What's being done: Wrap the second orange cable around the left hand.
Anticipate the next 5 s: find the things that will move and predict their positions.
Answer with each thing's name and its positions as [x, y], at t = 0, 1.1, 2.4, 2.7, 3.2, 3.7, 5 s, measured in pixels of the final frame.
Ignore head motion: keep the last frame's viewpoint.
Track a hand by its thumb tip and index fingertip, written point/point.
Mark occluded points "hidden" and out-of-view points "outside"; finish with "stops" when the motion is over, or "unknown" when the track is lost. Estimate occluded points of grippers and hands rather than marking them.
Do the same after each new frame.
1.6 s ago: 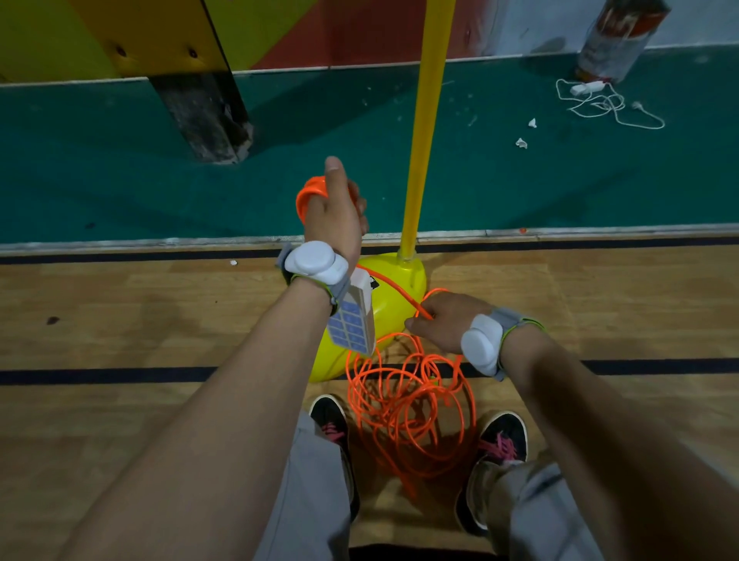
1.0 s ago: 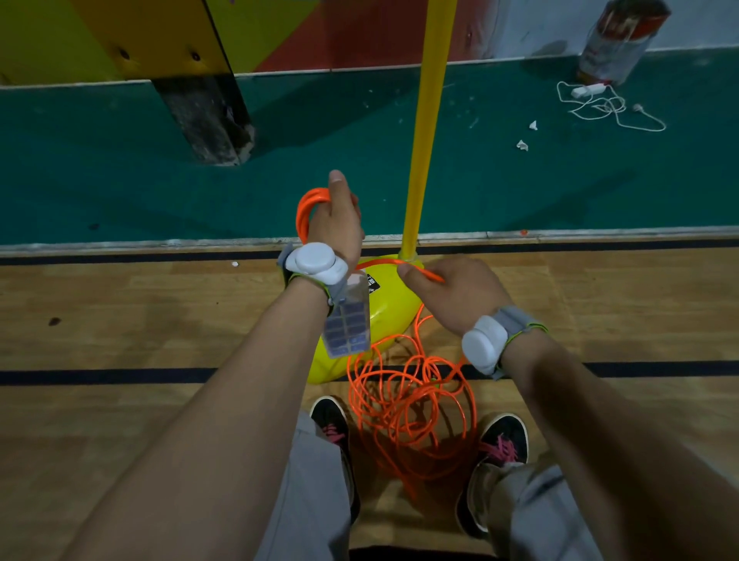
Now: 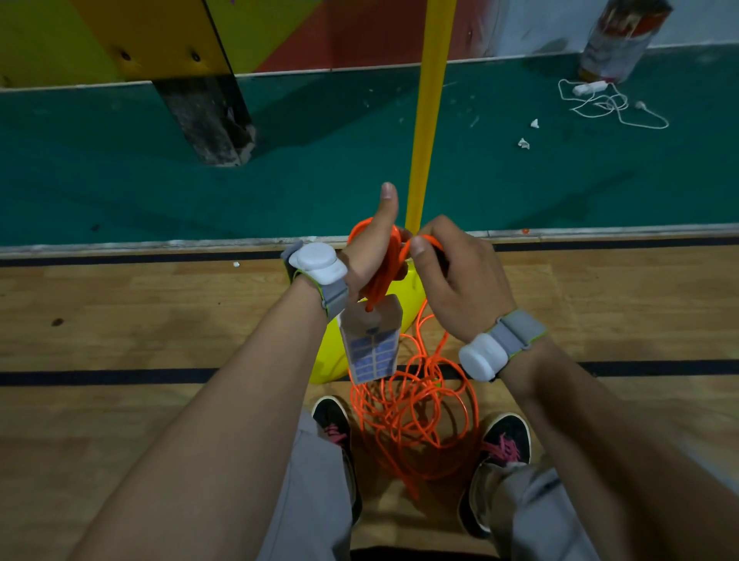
orange extension cable with white power strip: [387, 260] [400, 263] [387, 255] [386, 252] [381, 252] [375, 262] [344, 247]
left hand: [397, 186]/[408, 262] [415, 194]/[410, 274] [401, 180]/[410, 241] [401, 191]/[409, 231] [385, 176]/[393, 232] [365, 169]/[375, 217] [303, 161]/[337, 199]
right hand: [418, 237]/[425, 249] [437, 263]/[427, 252] [405, 297]/[403, 298] [396, 290]/[407, 312] [399, 302]/[404, 303] [397, 298]/[417, 313] [407, 291]/[434, 317]

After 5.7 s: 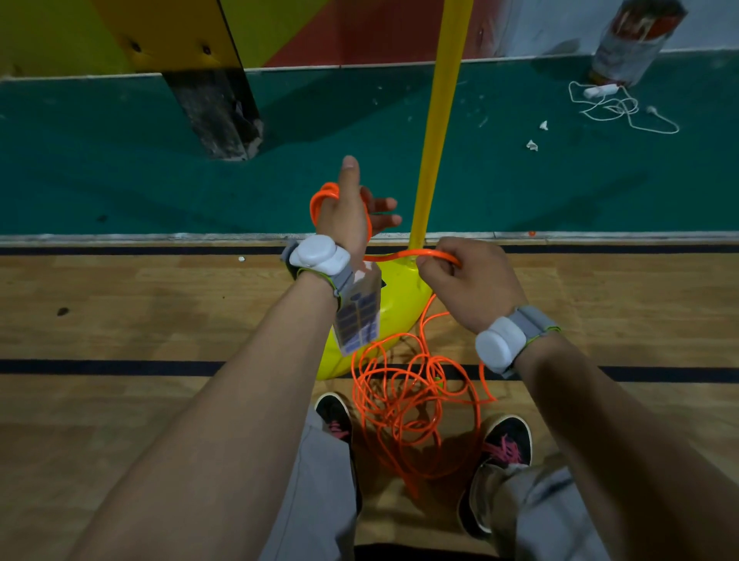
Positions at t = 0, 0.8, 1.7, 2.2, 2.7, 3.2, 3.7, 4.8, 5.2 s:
orange extension cable with white power strip: [326, 199] [403, 263] [403, 275] [404, 283] [397, 260] [390, 255] [392, 259] [387, 252] [379, 253]
left hand: [351, 163]/[367, 207] [410, 193]/[434, 273] [435, 218]/[419, 254] [450, 240]/[427, 261] [424, 214]/[411, 235] [401, 208]/[398, 226] [397, 209]/[398, 228] [377, 202]/[385, 223] [364, 199]/[374, 220]
right hand: [424, 259]/[455, 277] [426, 237]/[441, 242] [451, 253]/[440, 247] [446, 269]/[434, 257] [423, 295]/[424, 290] [402, 303]/[416, 295] [406, 286]/[413, 288] [409, 302]/[426, 308] [411, 310]/[429, 320]

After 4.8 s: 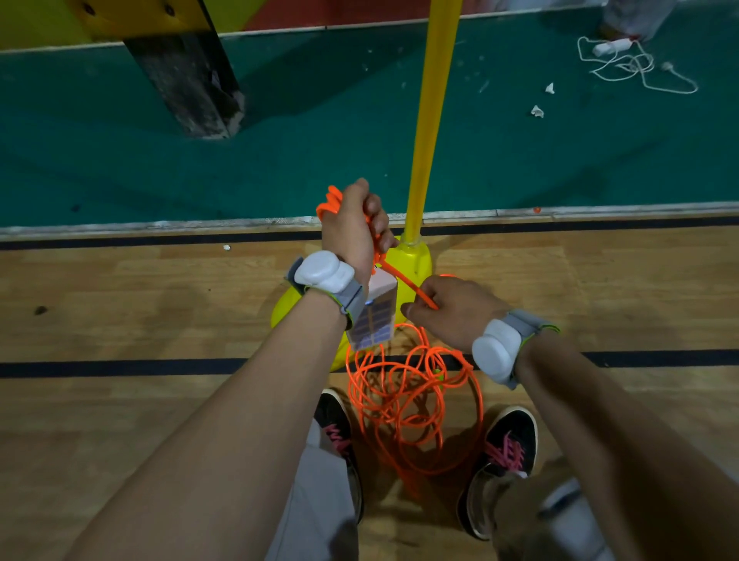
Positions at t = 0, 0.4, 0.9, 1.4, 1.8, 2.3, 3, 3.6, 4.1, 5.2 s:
orange extension cable with white power strip: [376, 249] [367, 250] [360, 250] [294, 197] [292, 199] [309, 211] [393, 267] [410, 273] [408, 262] [386, 248]
left hand: [362, 189]/[372, 215] [346, 186]/[359, 212] [339, 185]/[349, 210] [325, 183]/[336, 205] [325, 171]/[334, 214] [341, 169]/[360, 218] [403, 188]/[414, 267] [412, 194]/[461, 265] [409, 197]/[419, 273] [381, 177]/[403, 241]
right hand: [403, 305]/[424, 311] [406, 314]/[427, 324] [414, 312]/[438, 321] [419, 309]/[448, 326] [423, 294]/[443, 311] [424, 255]/[441, 269] [424, 245]/[426, 255] [431, 230]/[458, 225] [435, 253]/[440, 259] [425, 292]/[422, 302]

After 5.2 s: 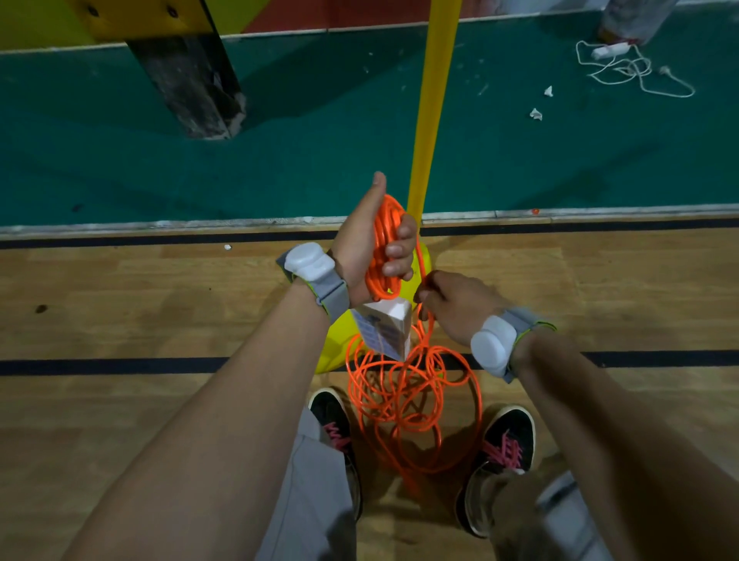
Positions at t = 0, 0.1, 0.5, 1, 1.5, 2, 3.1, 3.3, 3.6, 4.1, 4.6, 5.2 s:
orange extension cable with white power strip: [386, 246] [382, 245] [372, 238] [362, 234] [356, 232] [350, 229] [349, 226] [349, 230] [352, 236] [384, 265] [403, 308] [394, 383]
left hand: [382, 176]/[403, 239] [373, 176]/[400, 237] [353, 172]/[388, 223] [332, 173]/[370, 214] [324, 173]/[363, 211] [317, 174]/[355, 207] [319, 177]/[335, 190] [325, 180]/[335, 205] [328, 173]/[329, 223] [392, 181]/[397, 223] [427, 225]/[459, 295] [450, 377]/[435, 409]
right hand: [424, 290]/[421, 299] [420, 286]/[420, 301] [419, 272]/[420, 300] [417, 288]/[421, 299] [424, 295]/[421, 304] [439, 305]/[435, 313] [405, 303]/[414, 323] [402, 299]/[418, 312] [411, 280]/[403, 282] [408, 276]/[413, 265] [424, 300]/[437, 275] [455, 358]/[443, 336]

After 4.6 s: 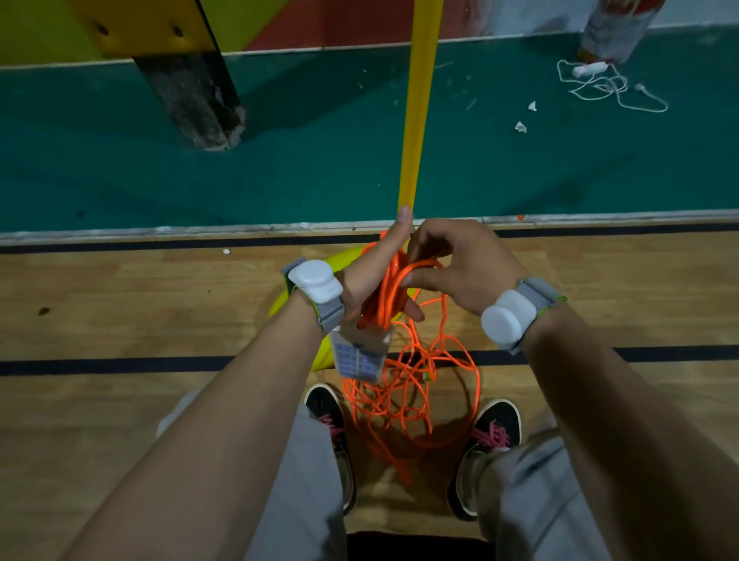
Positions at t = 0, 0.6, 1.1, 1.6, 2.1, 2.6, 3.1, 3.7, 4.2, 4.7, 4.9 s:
orange extension cable with white power strip: [388, 289] [380, 352] [357, 404] [376, 417] [363, 408] [347, 372] [287, 371] [380, 457] [382, 496] [365, 428] [370, 444]
left hand: [408, 216]/[437, 278] [427, 344]/[414, 370] [396, 383]/[389, 424] [411, 399]/[457, 453] [368, 380]/[411, 403] [338, 349]/[336, 298] [327, 335]/[277, 285] [386, 373]/[405, 406] [394, 395]/[419, 495] [422, 400]/[420, 402] [448, 441]/[431, 423]
right hand: [407, 282]/[417, 259] [434, 332]/[423, 311] [419, 401]/[414, 379] [400, 418]/[415, 413] [410, 420]/[425, 438] [409, 431]/[427, 433] [418, 423]/[442, 455] [418, 455]/[409, 445] [401, 463]/[444, 444] [433, 404]/[429, 395] [450, 385]/[466, 384]

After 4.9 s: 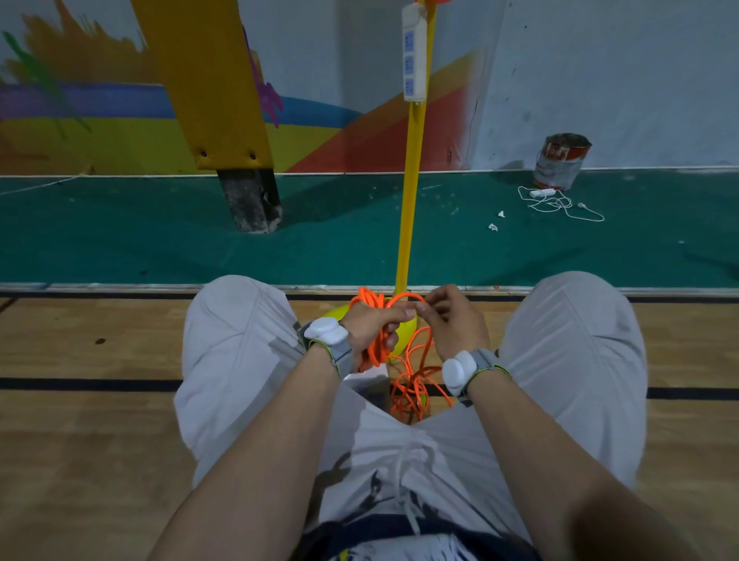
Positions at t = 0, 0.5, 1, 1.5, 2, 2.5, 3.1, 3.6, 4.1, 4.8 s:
orange extension cable with white power strip: [376, 335] [377, 338] [375, 325] [377, 329] [365, 304] [356, 294] [344, 280] [323, 276] [330, 280] [375, 322]
left hand: [418, 315]/[411, 324] [412, 302]/[402, 323] [393, 280]/[390, 297] [399, 286]/[400, 301] [362, 269]/[377, 261] [374, 263]/[365, 250] [375, 270]/[354, 247] [356, 255]/[335, 231] [365, 264]/[342, 258] [391, 272]/[393, 328]
right hand: [421, 303]/[430, 303] [416, 313]/[415, 309] [404, 335]/[401, 335] [405, 339]/[403, 350] [395, 340]/[400, 343] [391, 339]/[412, 361] [399, 346]/[410, 344] [391, 336]/[417, 361] [397, 327]/[414, 339] [394, 309]/[416, 301]

